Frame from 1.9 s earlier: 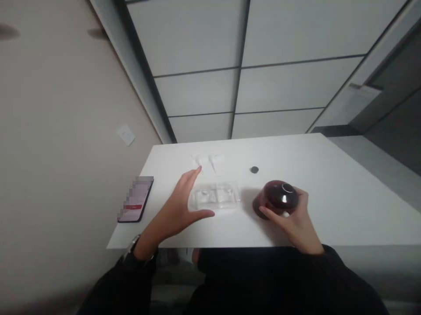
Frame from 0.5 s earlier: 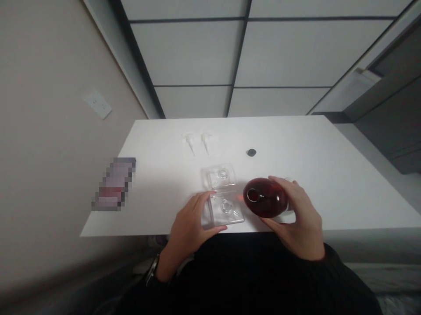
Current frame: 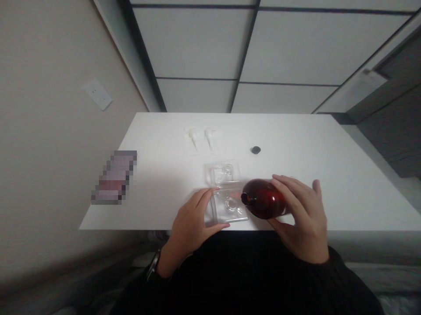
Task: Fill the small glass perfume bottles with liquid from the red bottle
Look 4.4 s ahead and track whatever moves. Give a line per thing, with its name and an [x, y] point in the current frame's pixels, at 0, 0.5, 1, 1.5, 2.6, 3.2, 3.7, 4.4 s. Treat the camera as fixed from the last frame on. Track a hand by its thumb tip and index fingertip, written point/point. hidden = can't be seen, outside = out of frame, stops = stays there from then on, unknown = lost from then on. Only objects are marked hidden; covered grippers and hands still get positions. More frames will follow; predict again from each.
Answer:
large red bottle: [270, 199] [274, 197] [277, 197] [277, 196] [275, 196] [276, 196] [278, 194] [281, 194]
right hand: [267, 201]/[268, 181] [271, 199]/[265, 182] [272, 200]/[264, 183] [276, 200]/[262, 184] [276, 201]/[261, 188] [276, 200]/[261, 187] [279, 200]/[263, 184] [276, 200]/[262, 181]

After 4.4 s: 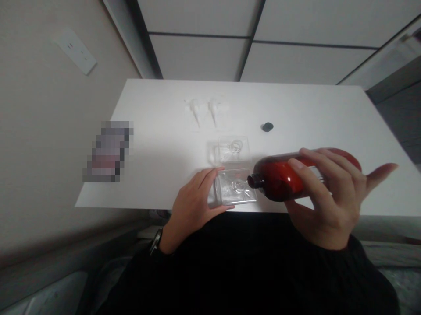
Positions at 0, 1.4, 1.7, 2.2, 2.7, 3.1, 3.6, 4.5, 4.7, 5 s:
large red bottle: [301, 176] [304, 175] [305, 175] [308, 174] [312, 173] [314, 174] [316, 173] [313, 172] [313, 172] [307, 173]
right hand: [291, 182]/[281, 160] [293, 185]/[283, 163] [295, 184]/[282, 164] [298, 183]/[289, 161] [298, 181]/[296, 162] [297, 181]/[294, 165] [297, 179]/[298, 167] unknown

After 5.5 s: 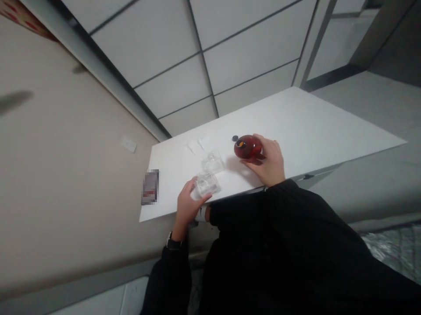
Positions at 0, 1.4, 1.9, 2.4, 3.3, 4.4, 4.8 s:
square clear glass perfume bottle: [207, 186] [193, 171] stops
square clear glass perfume bottle: [212, 163] [225, 177] [227, 175] stops
left hand: [209, 193]/[198, 178] [230, 184]/[217, 159] [231, 184]/[219, 165] [231, 184]/[221, 171] [230, 184]/[218, 170] [231, 183]/[218, 165] [230, 183]/[218, 165]
right hand: [240, 159]/[250, 135] [246, 155]/[258, 130] [248, 160]/[240, 143] [246, 159]/[236, 143] [248, 159]/[238, 144] [248, 158]/[234, 146] [247, 157]/[233, 146]

